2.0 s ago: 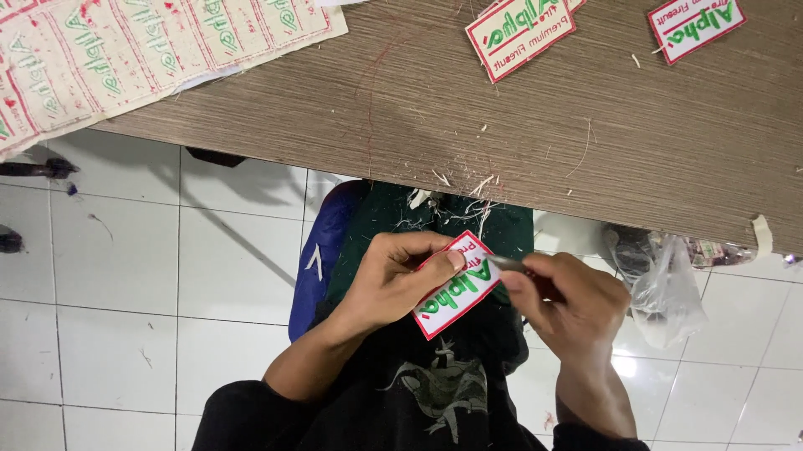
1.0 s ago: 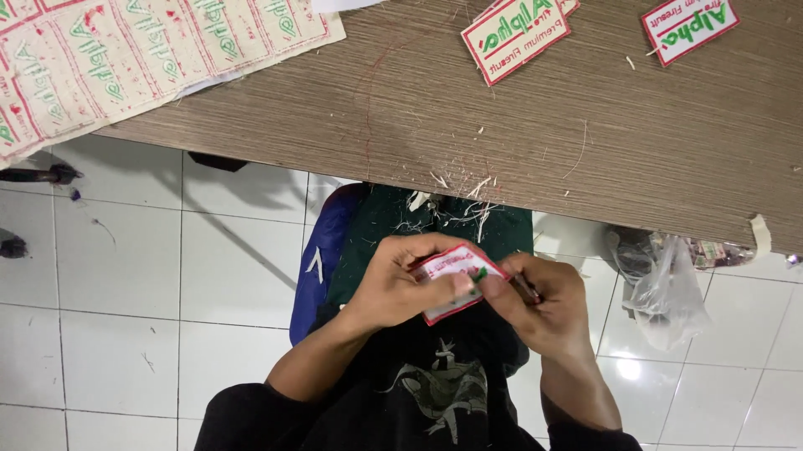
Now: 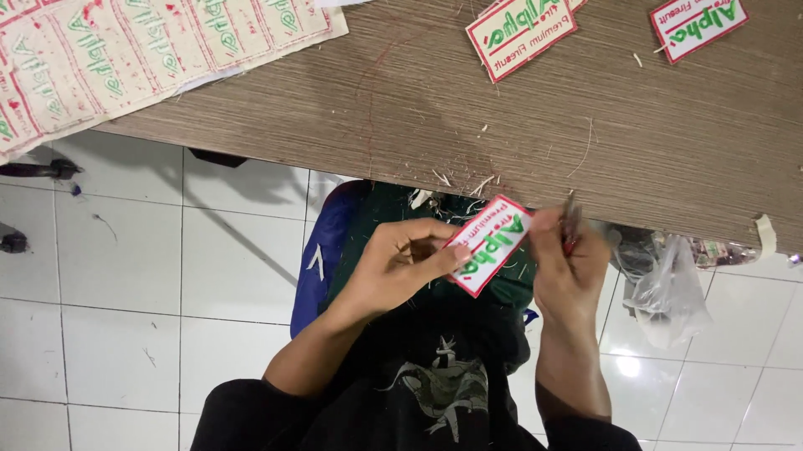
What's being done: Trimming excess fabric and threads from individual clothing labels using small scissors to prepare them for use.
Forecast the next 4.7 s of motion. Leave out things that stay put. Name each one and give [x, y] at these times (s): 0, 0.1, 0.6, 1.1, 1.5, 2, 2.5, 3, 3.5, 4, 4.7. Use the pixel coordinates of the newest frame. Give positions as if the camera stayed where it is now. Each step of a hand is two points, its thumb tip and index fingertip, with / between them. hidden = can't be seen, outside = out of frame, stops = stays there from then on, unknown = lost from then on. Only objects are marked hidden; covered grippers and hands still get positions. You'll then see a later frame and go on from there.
white Alpha label with red border: [486, 246] [486, 230] [471, 225] [473, 220] [471, 223] [477, 225] [474, 230] [487, 221] [488, 233] [484, 248] [485, 247]
small red-handled thread snips: [571, 225] [605, 216] [535, 249] [502, 252] [500, 254] [511, 266] [506, 267] [552, 243] [517, 253] [511, 257] [529, 256]
left hand: [465, 256]/[470, 235] [462, 237]/[464, 226] [450, 227]/[448, 211] [455, 233]/[444, 193] [454, 240]/[438, 197] [456, 238]/[444, 200] [451, 245]/[439, 201] [466, 253]/[469, 234] [458, 246]/[464, 232] [455, 252]/[465, 246] [454, 252]/[467, 248]
right hand: [540, 212]/[526, 226] [577, 199]/[549, 216] [534, 261]/[537, 241] [482, 254]/[513, 247] [486, 253]/[508, 250] [489, 262]/[519, 255] [487, 259]/[511, 256] [530, 236]/[522, 228] [498, 252]/[531, 241] [507, 262]/[521, 251] [516, 253]/[537, 243]

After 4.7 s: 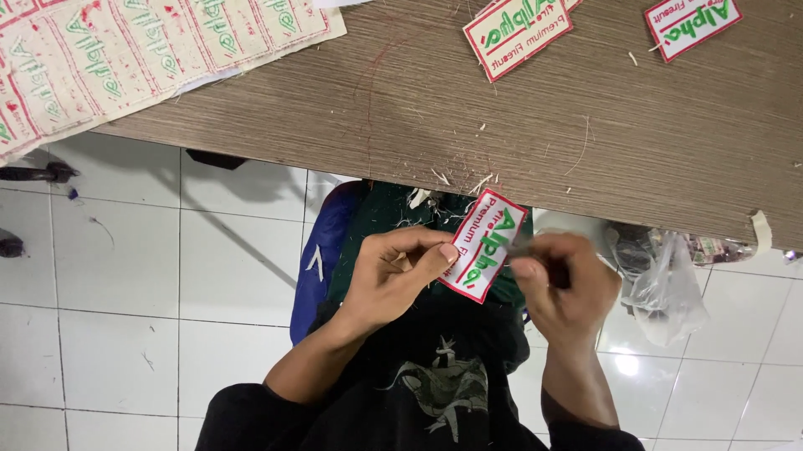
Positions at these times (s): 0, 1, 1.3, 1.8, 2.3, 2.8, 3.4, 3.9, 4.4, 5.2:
white Alpha label with red border: [483, 246] [500, 237] [487, 249] [465, 262] [468, 243] [469, 237] [467, 217] [498, 193] [605, 62] outside
small red-handled thread snips: [527, 254] [564, 247] [542, 254] [519, 264] [537, 250] [525, 259] [525, 257] [572, 234] [676, 139] [603, 141]
cream-backed Alpha label with red border: [518, 33] [518, 33] [518, 33] [518, 33] [518, 33] [518, 33] [518, 33] [518, 33] [460, 90] [475, 106]
left hand: [452, 251]/[465, 247] [393, 205]/[419, 205] [463, 254]/[454, 201] [458, 212]/[466, 233] [460, 237]/[465, 227] [463, 229]/[466, 222] [457, 208]/[460, 206] [459, 211]/[462, 200] [463, 150]/[456, 125] [476, 134]/[479, 72]
right hand: [513, 251]/[534, 241] [511, 233]/[516, 249] [497, 246]/[498, 253] [469, 260]/[480, 280] [515, 246]/[498, 261] [486, 254]/[487, 271] [487, 257]/[489, 268] [532, 222]/[525, 230] [644, 123]/[621, 127] [591, 123]/[566, 129]

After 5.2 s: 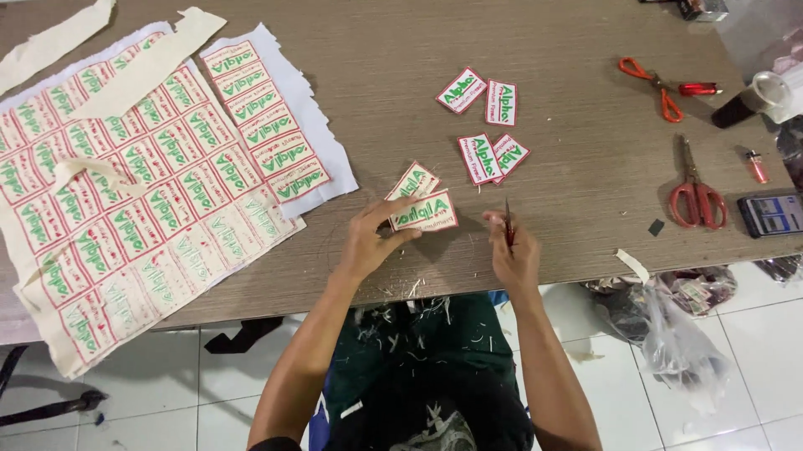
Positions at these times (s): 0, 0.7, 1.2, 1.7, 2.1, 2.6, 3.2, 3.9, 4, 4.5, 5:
small red-handled thread snips: [508, 227] [507, 242] [509, 282] [501, 299] [497, 295] [507, 266] [495, 273] [487, 282] [485, 282] [478, 282] [476, 282]
cream-backed Alpha label with red border: [423, 214] [462, 231] [453, 265] [468, 269] [464, 262] [459, 275] [429, 244] [430, 247] stops
left hand: [422, 231]/[415, 197] [426, 229]/[433, 237] [460, 270]/[453, 281] [479, 271]/[481, 274] [478, 266]/[481, 262] [469, 272]/[468, 275] [446, 234]/[432, 255] [446, 265]/[449, 264] stops
right hand: [495, 217]/[485, 222] [479, 234]/[487, 263] [486, 266]/[491, 260] [496, 264]/[502, 257] [486, 255]/[493, 254] [494, 258]/[496, 260] [469, 272]/[477, 259] [492, 278]/[474, 298] [494, 277]/[469, 300] [485, 273]/[467, 307] [486, 274]/[468, 307]

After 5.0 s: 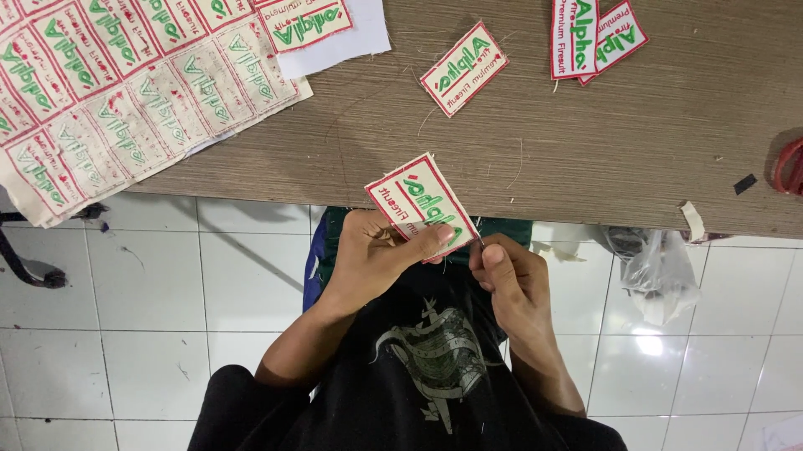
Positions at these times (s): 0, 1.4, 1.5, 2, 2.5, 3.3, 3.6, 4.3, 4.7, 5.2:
left hand: [450, 237]/[448, 223] [448, 230]/[447, 222] [450, 230]/[449, 222] [451, 231]/[448, 221] [454, 232]/[451, 225] [452, 230]/[449, 224] [449, 228]/[448, 219] [453, 235]/[450, 229] [456, 238]/[454, 231] [448, 219]/[447, 220]

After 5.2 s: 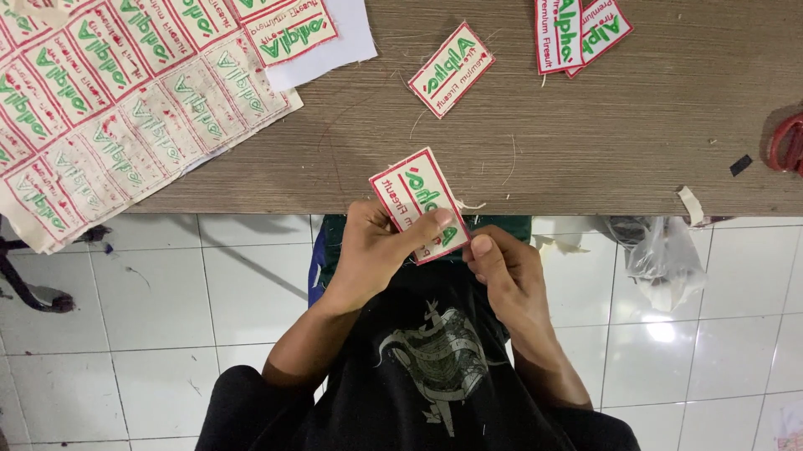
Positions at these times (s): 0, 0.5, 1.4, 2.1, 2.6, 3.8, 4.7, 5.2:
small red-handled thread snips: [472, 237] [472, 233] [708, 236] [495, 234] [620, 167] [544, 184] [527, 207] [518, 287]
cream-backed Alpha label with red border: [420, 205] [427, 219] [435, 212] [438, 230] [443, 256] [440, 284] [443, 302] [438, 293]
left hand: [444, 220]/[443, 221] [457, 234]/[454, 232] [449, 224]/[407, 254] [458, 239]/[435, 265] [463, 260]/[426, 285] [459, 288]/[448, 298] [463, 291]/[449, 310] [457, 279]/[437, 304]
right hand: [482, 231]/[465, 265] [481, 228]/[465, 261] [665, 248]/[639, 290] [474, 224]/[478, 213] [603, 151]/[585, 155] [531, 164]/[530, 169] [526, 177]/[510, 186] [482, 254]/[479, 255]

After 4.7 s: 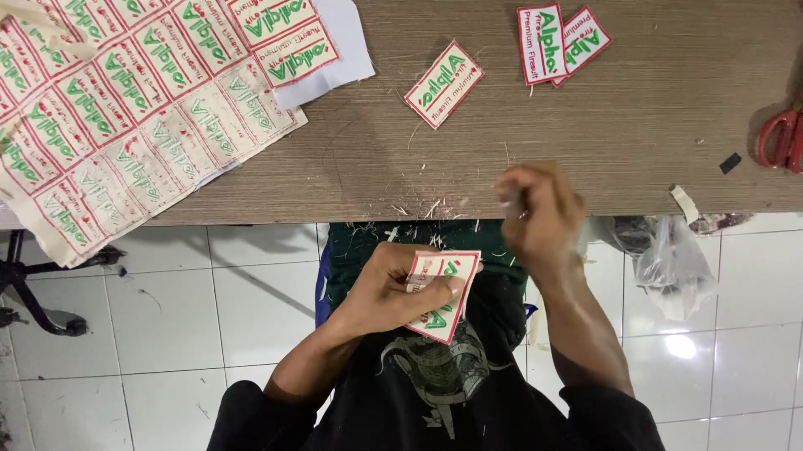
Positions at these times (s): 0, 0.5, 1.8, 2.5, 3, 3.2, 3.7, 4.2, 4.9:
small red-handled thread snips: [518, 207] [509, 276] [513, 248] [518, 248] [488, 291] [479, 274] [524, 257] [511, 227] [494, 281]
cream-backed Alpha label with red border: [440, 294] [435, 286] [417, 256] [424, 258] [425, 262] [429, 272] [435, 280] [445, 305] [431, 291]
left hand: [459, 284]/[446, 302] [453, 273]/[435, 298] [447, 269]/[443, 256] [436, 257]/[439, 261] [436, 264]/[432, 272] [441, 274]/[436, 285] [448, 283]/[441, 290] [449, 298]/[440, 312] [439, 288]/[426, 304]
right hand: [516, 178]/[502, 188] [475, 247]/[472, 249] [473, 258]/[471, 265] [469, 244]/[467, 231] [471, 280]/[458, 268] [459, 256]/[456, 250] [494, 242]/[487, 238] [497, 195]/[488, 198] [468, 253]/[468, 254]

